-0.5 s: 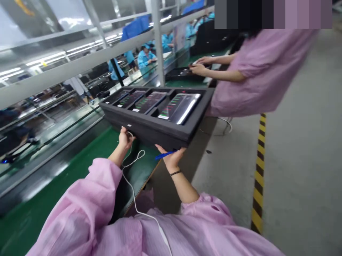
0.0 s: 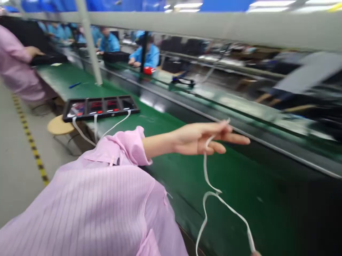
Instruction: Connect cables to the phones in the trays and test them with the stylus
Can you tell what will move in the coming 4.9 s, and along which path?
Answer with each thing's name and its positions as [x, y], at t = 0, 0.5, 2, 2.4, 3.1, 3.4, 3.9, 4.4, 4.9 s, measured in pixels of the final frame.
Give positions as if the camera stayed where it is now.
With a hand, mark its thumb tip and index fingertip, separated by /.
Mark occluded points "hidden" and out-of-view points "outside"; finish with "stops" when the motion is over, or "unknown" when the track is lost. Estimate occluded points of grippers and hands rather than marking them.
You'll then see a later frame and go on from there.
blue stylus pen: [222, 235] [171, 161] [137, 108] [137, 107] [135, 104] [137, 102] [109, 121] [93, 120] [96, 122]
white Y-shaped earphone cable: [217, 194] [22, 194] [89, 135] [90, 135] [87, 137] [88, 137] [85, 138] [86, 146] [97, 143]
left hand: [219, 129]/[225, 139] outside [60, 99]/[65, 109] [61, 98]/[66, 110] [57, 101]/[66, 111] [55, 101]/[62, 111] [72, 116]/[72, 125] [76, 121]/[76, 124] [93, 114]/[92, 124]

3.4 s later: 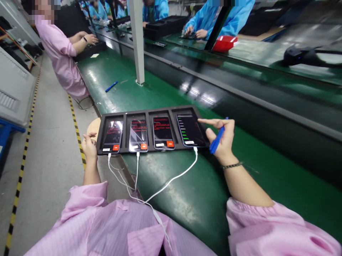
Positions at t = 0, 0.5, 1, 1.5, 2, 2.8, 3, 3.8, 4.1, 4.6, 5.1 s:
blue stylus pen: [219, 137] [155, 164] [131, 154] [135, 163] [192, 148] [196, 150] [196, 163] [219, 169] [301, 210] [286, 199] [289, 192]
white Y-shaped earphone cable: [124, 181] [120, 188] [121, 192] [136, 210] [150, 221] [149, 219] [151, 220] [153, 227] [157, 230] [166, 239] [163, 225]
white three-head charging cable: [135, 193] [134, 193] [131, 190] [138, 194] [154, 180] [163, 172] [165, 178] [170, 185] [166, 176] [218, 166] [216, 163]
left hand: [85, 131]/[95, 135] [104, 152]/[105, 160] [110, 152]/[110, 156] [132, 158]/[130, 167] [172, 160]/[165, 166] [182, 171]/[176, 165] [178, 173]/[175, 161] [165, 183]/[163, 180] [163, 180]/[162, 180] [205, 162]/[201, 162] [207, 161]/[200, 159]
right hand: [203, 130]/[212, 131] [150, 157]/[155, 157] [135, 153]/[136, 147] [136, 155]/[137, 152] [194, 150]/[197, 146] [192, 149]/[199, 148] [189, 159]/[197, 161] [205, 166]/[203, 162] [268, 187]/[285, 192] [257, 181]/[255, 180] [264, 172]/[263, 181]

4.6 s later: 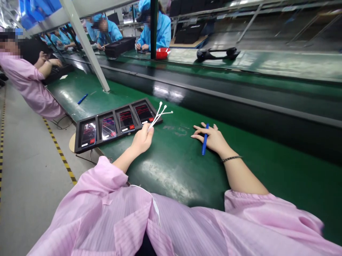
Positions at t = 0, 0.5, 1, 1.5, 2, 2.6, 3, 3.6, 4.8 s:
blue stylus pen: [206, 139] [206, 134] [185, 132] [186, 127] [187, 125] [175, 121] [171, 120] hidden [188, 120]
white Y-shaped earphone cable: [139, 187] [142, 186] [143, 187] [142, 187] [142, 186] [142, 185] [139, 191] [171, 162] [168, 157]
white three-head charging cable: [152, 125] [158, 127] [157, 127] [157, 126] [157, 128] [145, 136] [144, 148] [154, 135] [154, 135]
left hand: [152, 129]/[152, 131] [159, 132]/[158, 133] [160, 132]/[158, 133] [159, 131]/[157, 133] [160, 132]/[158, 132] [167, 134]/[166, 126] [170, 164]/[171, 166] [219, 142]/[204, 127] [175, 117]/[173, 121]
right hand: [190, 134]/[192, 136] [192, 128]/[196, 134] [172, 131]/[178, 128] [176, 122]/[180, 126] [179, 121]/[181, 125] [169, 113]/[170, 117] [162, 114]/[167, 118] unknown

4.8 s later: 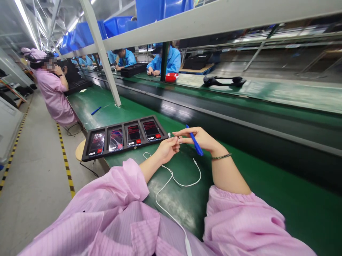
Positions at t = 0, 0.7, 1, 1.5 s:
blue stylus pen: [194, 140] [188, 140] [188, 141] [187, 146]
right hand: [178, 142]/[173, 136] [173, 139]/[172, 137] [173, 140]/[174, 139] [174, 146]/[173, 145]

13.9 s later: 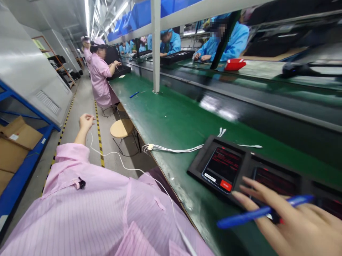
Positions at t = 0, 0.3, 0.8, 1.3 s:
blue stylus pen: hidden [252, 180] [228, 176] [214, 174]
white Y-shaped earphone cable: [120, 155] [139, 157] [188, 212] [186, 211]
left hand: [94, 116]/[93, 117] [138, 135]/[136, 137] [199, 186]/[193, 189] [201, 184]/[194, 186]

